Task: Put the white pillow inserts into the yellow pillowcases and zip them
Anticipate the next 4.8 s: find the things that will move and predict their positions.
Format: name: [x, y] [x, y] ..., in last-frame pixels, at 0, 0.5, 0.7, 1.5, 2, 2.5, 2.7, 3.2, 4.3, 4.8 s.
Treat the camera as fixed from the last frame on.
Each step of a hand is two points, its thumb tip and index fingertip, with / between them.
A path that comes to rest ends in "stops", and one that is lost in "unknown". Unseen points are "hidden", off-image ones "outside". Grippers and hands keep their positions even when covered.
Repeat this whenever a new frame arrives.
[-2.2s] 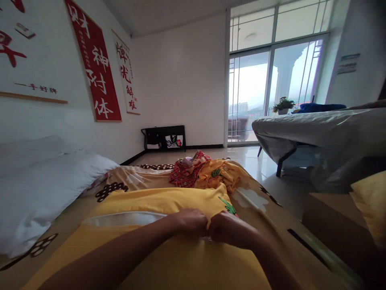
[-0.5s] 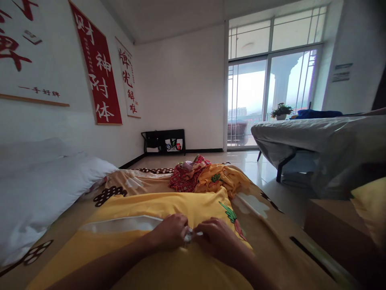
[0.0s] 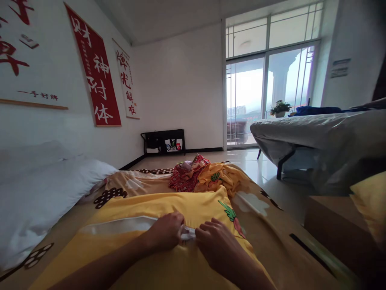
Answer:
yellow bunny pillowcase with white insert: [166, 243] [166, 243] [166, 242] [152, 242] [145, 240] [142, 241] [146, 240] [150, 234] [146, 232] [147, 232]
left hand: [183, 225]/[183, 230] [182, 226]/[182, 229] [177, 225]/[176, 231] [148, 223]/[151, 226] [127, 225]/[130, 229] [112, 225]/[115, 229] [101, 227]/[102, 231] [84, 229]/[87, 232] [76, 232]/[72, 239] [75, 232]/[73, 236]
right hand: [201, 239]/[198, 245] [199, 240]/[196, 246] [200, 242]/[196, 247] [164, 236]/[156, 237] [154, 239]/[150, 243] [124, 243]/[125, 246] [124, 242]/[125, 248] [101, 244]/[96, 240] [81, 241]/[80, 242] [84, 239]/[74, 242]

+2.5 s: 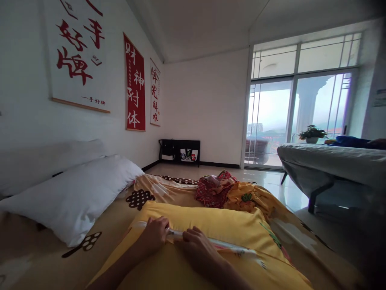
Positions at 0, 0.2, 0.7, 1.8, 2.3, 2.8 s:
yellow bunny pillowcase with white insert: [196, 250] [200, 249] [201, 245] [194, 241] stops
left hand: [166, 227]/[168, 232] [156, 226]/[156, 231] [141, 226]/[142, 229] [131, 227]/[127, 232] [131, 226]/[129, 230] [131, 230]/[130, 233]
right hand: [179, 248]/[179, 251] [179, 246]/[180, 253] [158, 244]/[152, 239] [141, 236]/[137, 237] [141, 235]/[131, 236] [139, 248]/[131, 247]

